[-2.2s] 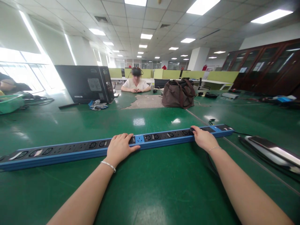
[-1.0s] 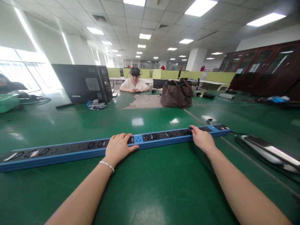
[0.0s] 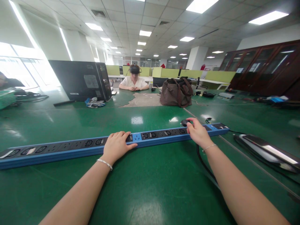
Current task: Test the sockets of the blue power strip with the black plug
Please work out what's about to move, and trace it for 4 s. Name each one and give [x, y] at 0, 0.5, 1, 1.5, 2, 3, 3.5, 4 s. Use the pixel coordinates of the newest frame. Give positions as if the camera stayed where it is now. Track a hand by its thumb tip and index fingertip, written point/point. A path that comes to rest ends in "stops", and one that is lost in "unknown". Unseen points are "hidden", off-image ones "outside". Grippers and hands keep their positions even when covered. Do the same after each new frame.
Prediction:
black plug with cord: [185, 122] [165, 130] [161, 130] stops
right hand: [188, 124]/[186, 121] [168, 130]/[164, 128] [162, 131]/[162, 129] stops

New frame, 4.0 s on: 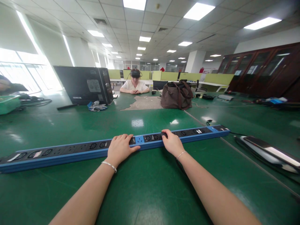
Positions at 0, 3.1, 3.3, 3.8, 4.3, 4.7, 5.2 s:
black plug with cord: [164, 134] [139, 138] stops
right hand: [164, 135]/[162, 132] [138, 136]/[137, 134] stops

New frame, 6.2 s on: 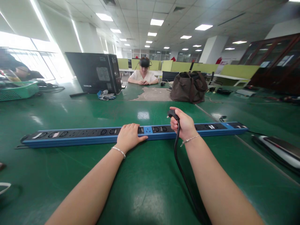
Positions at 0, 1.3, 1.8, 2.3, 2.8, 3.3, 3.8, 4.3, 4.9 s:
black plug with cord: [172, 113] [183, 120] [174, 126] [176, 125] [174, 126] stops
right hand: [175, 110]/[171, 109] [182, 119]/[184, 120] [175, 124]/[175, 124] [177, 123]/[177, 124] [175, 124]/[176, 124] [173, 126]/[174, 126] stops

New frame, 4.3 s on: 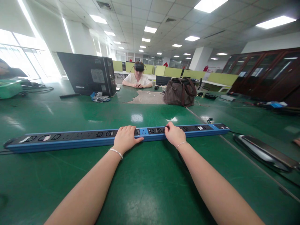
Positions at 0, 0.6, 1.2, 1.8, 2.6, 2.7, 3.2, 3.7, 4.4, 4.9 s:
black plug with cord: [167, 129] [167, 129] [167, 129] [187, 121] [195, 125] [195, 126] stops
right hand: [166, 128]/[167, 128] [167, 129]/[167, 127] [169, 126]/[168, 125] [187, 120]/[188, 117] [196, 125]/[194, 124] [196, 125]/[194, 124] [195, 125]/[193, 124] [193, 126]/[191, 125] stops

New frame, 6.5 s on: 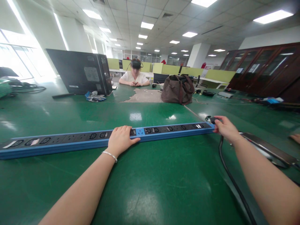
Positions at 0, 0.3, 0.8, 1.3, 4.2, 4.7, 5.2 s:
right hand: [217, 120]/[217, 117] [217, 121]/[217, 120] [211, 122]/[211, 121] [210, 122]/[210, 121] [209, 123]/[212, 125] [209, 122]/[212, 124] unknown

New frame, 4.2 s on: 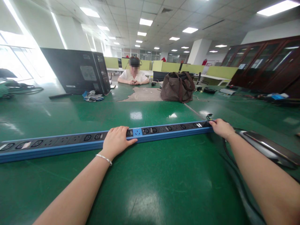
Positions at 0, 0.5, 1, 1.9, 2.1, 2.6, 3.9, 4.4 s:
black plug with cord: [210, 123] [211, 123] [210, 121] [210, 117] [210, 117] [216, 119] [217, 122] [214, 122]

